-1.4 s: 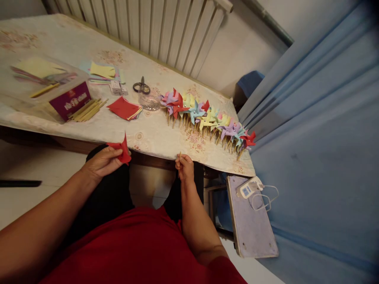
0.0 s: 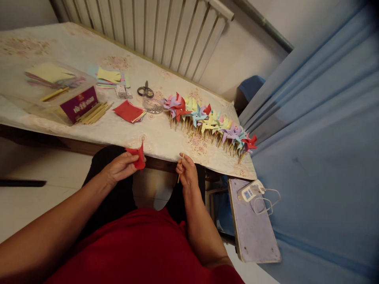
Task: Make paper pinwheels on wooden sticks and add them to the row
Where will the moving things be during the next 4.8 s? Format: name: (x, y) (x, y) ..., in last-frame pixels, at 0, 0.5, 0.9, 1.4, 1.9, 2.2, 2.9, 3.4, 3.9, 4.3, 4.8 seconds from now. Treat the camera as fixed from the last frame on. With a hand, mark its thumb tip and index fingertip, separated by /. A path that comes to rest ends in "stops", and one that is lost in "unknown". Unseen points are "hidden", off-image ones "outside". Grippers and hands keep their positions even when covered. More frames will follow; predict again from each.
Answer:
red paper pinwheel head: hidden (158, 161) (155, 162) (151, 163) (148, 163) (148, 163) (148, 164) (146, 165) stops
thin wooden stick: (180, 168) (172, 173) (166, 174) (159, 173) (156, 170) (155, 169) (154, 169) (153, 169) (151, 169) stops
right hand: (181, 158)/(180, 155) (171, 164)/(170, 157) (164, 167)/(166, 164) (159, 168)/(159, 165) (155, 170)/(156, 167) (155, 169)/(155, 167) (153, 170)/(155, 168) (150, 169)/(154, 169) (149, 170)/(152, 169) stops

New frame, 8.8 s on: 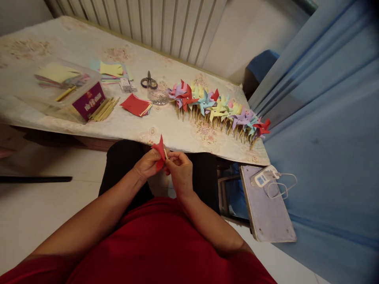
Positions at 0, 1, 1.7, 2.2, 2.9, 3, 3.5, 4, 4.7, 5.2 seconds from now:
red paper pinwheel head: (160, 152) (161, 153) (154, 158) (153, 158) (155, 157) (155, 157) (154, 157) (159, 146) (172, 142) (178, 143)
thin wooden stick: (167, 159) (167, 160) (161, 161) (160, 161) (162, 160) (162, 160) (162, 159) (168, 159) (176, 156) (182, 156)
left hand: (166, 156)/(163, 155) (167, 156)/(161, 155) (160, 155)/(155, 156) (161, 153)/(155, 157) (163, 157)/(157, 155) (163, 157)/(158, 154) (164, 155)/(158, 154) (161, 143)/(157, 141) (166, 143)/(167, 147) (150, 138)/(151, 140)
right hand: (164, 157)/(167, 157) (162, 157)/(166, 158) (164, 162)/(160, 162) (161, 163)/(160, 165) (164, 161)/(162, 165) (164, 161)/(162, 164) (164, 161)/(162, 164) (169, 161)/(167, 162) (176, 159)/(177, 161) (181, 158)/(182, 160)

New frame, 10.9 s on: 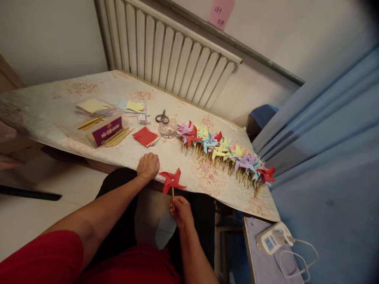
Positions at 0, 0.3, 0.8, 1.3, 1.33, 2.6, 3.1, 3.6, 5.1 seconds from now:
red paper pinwheel head: (172, 180) (172, 180) (172, 180) (180, 172) (181, 171) (178, 136) (177, 140) stops
thin wooden stick: (173, 194) (173, 194) (173, 194) (180, 187) (180, 185) (179, 147) (178, 150) stops
left hand: (158, 160)/(156, 161) (158, 160)/(157, 161) (158, 160)/(156, 161) (161, 159)/(160, 162) (161, 159)/(161, 162) (171, 135)/(172, 139) (173, 137)/(172, 142) stops
right hand: (172, 197)/(173, 201) (172, 197)/(173, 201) (171, 197)/(173, 201) (178, 187)/(179, 192) (179, 186)/(180, 190) (178, 149)/(179, 152) (177, 152)/(178, 155) stops

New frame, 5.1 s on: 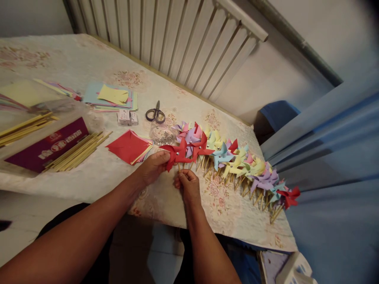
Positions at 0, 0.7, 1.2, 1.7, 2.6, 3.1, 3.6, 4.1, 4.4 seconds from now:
red paper pinwheel head: (177, 154) (175, 153) (173, 153) (174, 154) (169, 157) (168, 158) (167, 159) (169, 157) (177, 154)
left hand: (172, 155)/(171, 160) (177, 162)/(167, 163) (175, 161)/(166, 164) (176, 166)/(170, 161) (159, 155)/(164, 150) (157, 155)/(166, 151) (157, 157)/(166, 153) (156, 157)/(159, 145) (155, 154)/(152, 150)

